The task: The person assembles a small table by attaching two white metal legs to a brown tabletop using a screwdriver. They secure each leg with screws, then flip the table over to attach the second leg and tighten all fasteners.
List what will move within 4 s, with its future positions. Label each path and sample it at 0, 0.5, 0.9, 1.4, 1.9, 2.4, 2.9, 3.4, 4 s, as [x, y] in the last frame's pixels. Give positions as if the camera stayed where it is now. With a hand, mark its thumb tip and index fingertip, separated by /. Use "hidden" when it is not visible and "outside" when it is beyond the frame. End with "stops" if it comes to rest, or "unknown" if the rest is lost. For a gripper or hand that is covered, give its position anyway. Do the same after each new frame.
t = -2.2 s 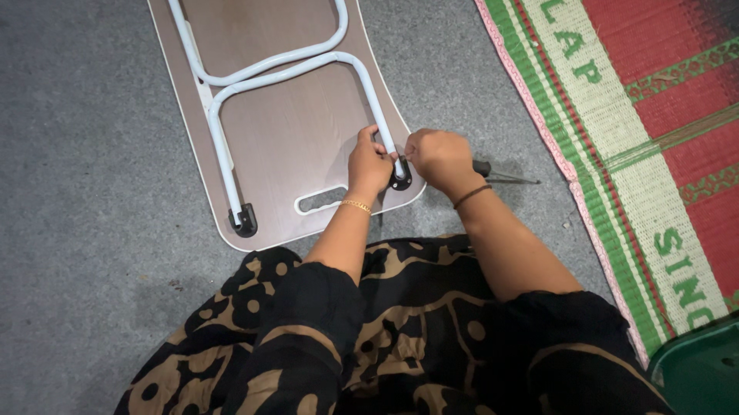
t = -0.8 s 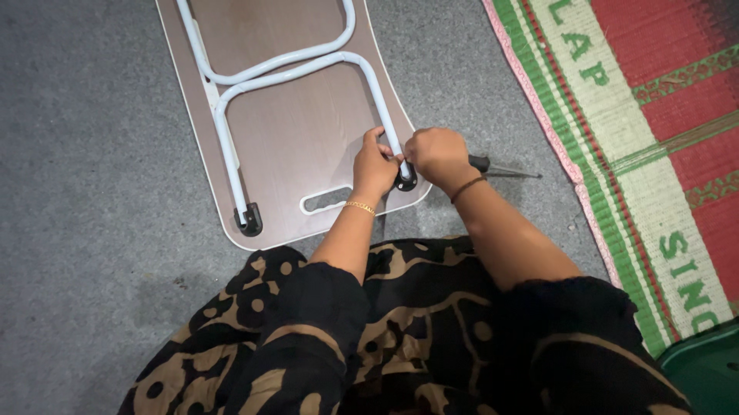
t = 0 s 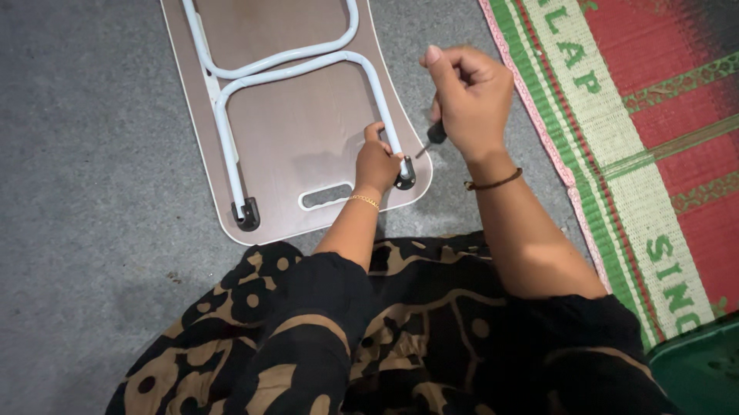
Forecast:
black-handled screwdriver: [436, 134] [423, 132] [422, 129] [418, 131] [418, 133] [419, 131] [411, 144] [417, 125] [418, 123]
left hand: [400, 158]/[381, 128] [400, 156]/[401, 141] [400, 155]/[406, 154] [399, 153]/[408, 154] [400, 152]/[409, 152] [399, 152]/[408, 151] stops
right hand: [430, 51]/[424, 68] [414, 50]/[409, 67] [414, 37]/[409, 56] [402, 51]/[402, 68] [399, 62]/[402, 77] [407, 56]/[407, 72] [406, 61]/[416, 83] [416, 129]/[415, 105] [414, 132]/[422, 99]

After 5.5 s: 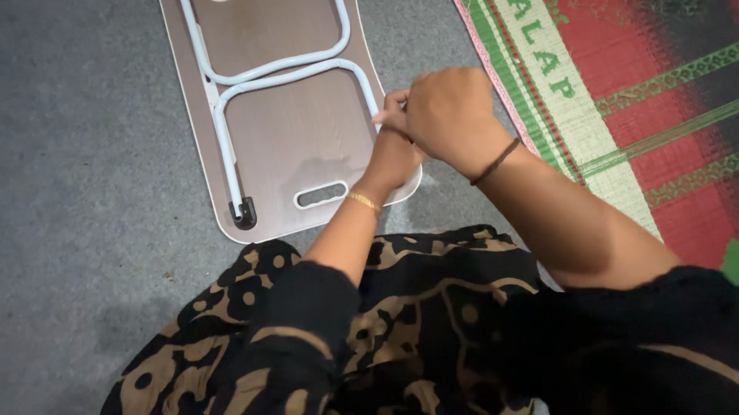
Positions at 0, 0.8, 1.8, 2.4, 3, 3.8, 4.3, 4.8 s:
black-handled screwdriver: [405, 110] [402, 128] hidden [407, 125] [401, 132] [395, 118] [390, 111] [394, 120]
left hand: [443, 141]/[426, 96] [435, 131]/[409, 97] [431, 125]/[424, 91] [430, 135]/[426, 112] [432, 134]/[405, 102] [425, 126]/[414, 105] [421, 122]/[410, 106] [427, 124]/[408, 109]
right hand: [388, 129]/[433, 94] [381, 106]/[425, 100] [386, 130]/[424, 106] [401, 128]/[402, 109] [384, 113]/[413, 102] [396, 125]/[398, 105] [387, 126]/[408, 106] [380, 123]/[412, 121]

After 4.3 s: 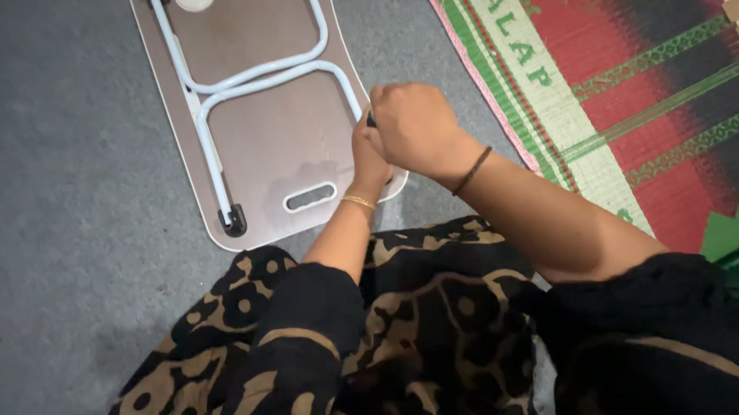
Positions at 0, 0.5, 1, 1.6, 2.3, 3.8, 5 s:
black-handled screwdriver: [372, 121] [376, 130] [380, 139] [388, 138] [398, 137] [412, 163] [406, 171]
left hand: [404, 131]/[391, 116] [409, 132]/[389, 118] [390, 139]/[389, 113] [416, 138]/[415, 125] [416, 129]/[409, 111] [372, 223]/[369, 196] [387, 231]/[381, 196]
right hand: [368, 136]/[388, 116] [361, 133]/[394, 130] [382, 152]/[384, 125] [377, 117]/[404, 116] [394, 143]/[400, 115] [407, 152]/[433, 134] [398, 163]/[426, 148]

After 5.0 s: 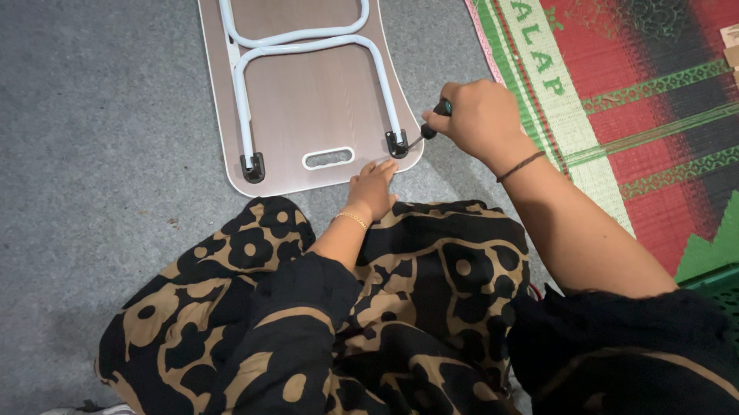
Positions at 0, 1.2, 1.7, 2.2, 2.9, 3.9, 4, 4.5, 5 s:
left hand: [394, 198]/[394, 164] [463, 146]/[442, 100] [451, 135]/[434, 98] [452, 140]/[432, 108] [460, 145]/[443, 104] [446, 136]/[438, 124] [438, 133]/[427, 114] [414, 135]/[429, 104] [431, 132]/[428, 111]
right hand: [425, 118]/[452, 109] [415, 104]/[454, 111] [407, 114]/[448, 113] [426, 91]/[458, 107] [413, 113]/[451, 115] [415, 120]/[447, 117] [416, 108]/[462, 119] [412, 114]/[449, 110] [420, 133]/[442, 107]

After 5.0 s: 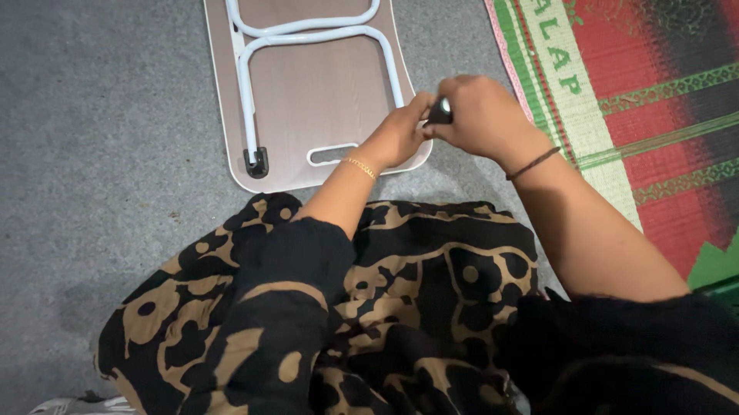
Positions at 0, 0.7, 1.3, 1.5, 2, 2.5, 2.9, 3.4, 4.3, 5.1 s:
black-handled screwdriver: [438, 115] [446, 128] [453, 107] [435, 126] [416, 129] [410, 127] [410, 129] [407, 130] [417, 128] [418, 130]
left hand: [436, 130]/[433, 108] [383, 147]/[383, 123] [385, 168]/[382, 145] [381, 161]/[388, 135] [376, 162]/[375, 139] [375, 158]/[376, 138] [377, 135]/[375, 111] [436, 147]/[424, 104] [427, 138]/[412, 117] [413, 142]/[412, 117]
right hand: [424, 132]/[447, 105] [442, 107]/[489, 133] [451, 87]/[500, 89] [430, 110]/[471, 110] [401, 122]/[440, 120] [398, 128]/[431, 119] [405, 142]/[428, 118] [404, 132]/[402, 106] [398, 110]/[447, 118] [409, 144]/[427, 113]

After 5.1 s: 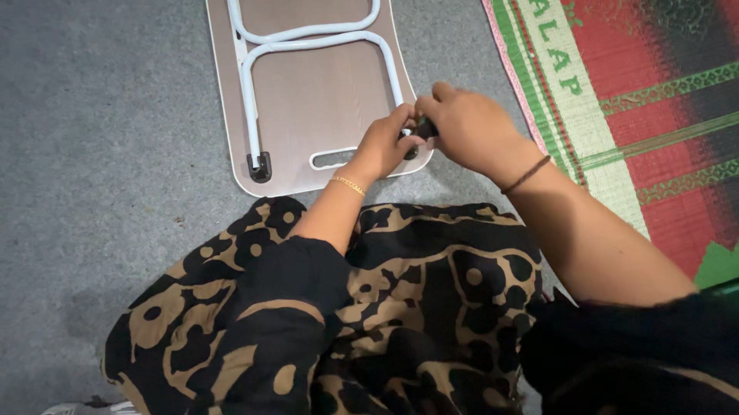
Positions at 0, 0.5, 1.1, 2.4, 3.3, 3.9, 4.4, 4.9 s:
black-handled screwdriver: [424, 128] [417, 125] [425, 123] [414, 99] [412, 105] [413, 104] [416, 104] [427, 91]
left hand: [419, 140]/[418, 115] [418, 144]/[417, 128] [415, 136]/[426, 91] [424, 121]/[419, 89] [421, 121]/[419, 100] [421, 122]/[418, 106] [418, 121]/[423, 96] [434, 110]/[427, 82]
right hand: [415, 142]/[433, 110] [412, 136]/[421, 99] [411, 133]/[440, 113] [415, 97]/[426, 68] [416, 109]/[419, 81] [415, 107]/[421, 82] [411, 94]/[438, 80] [426, 105]/[432, 65]

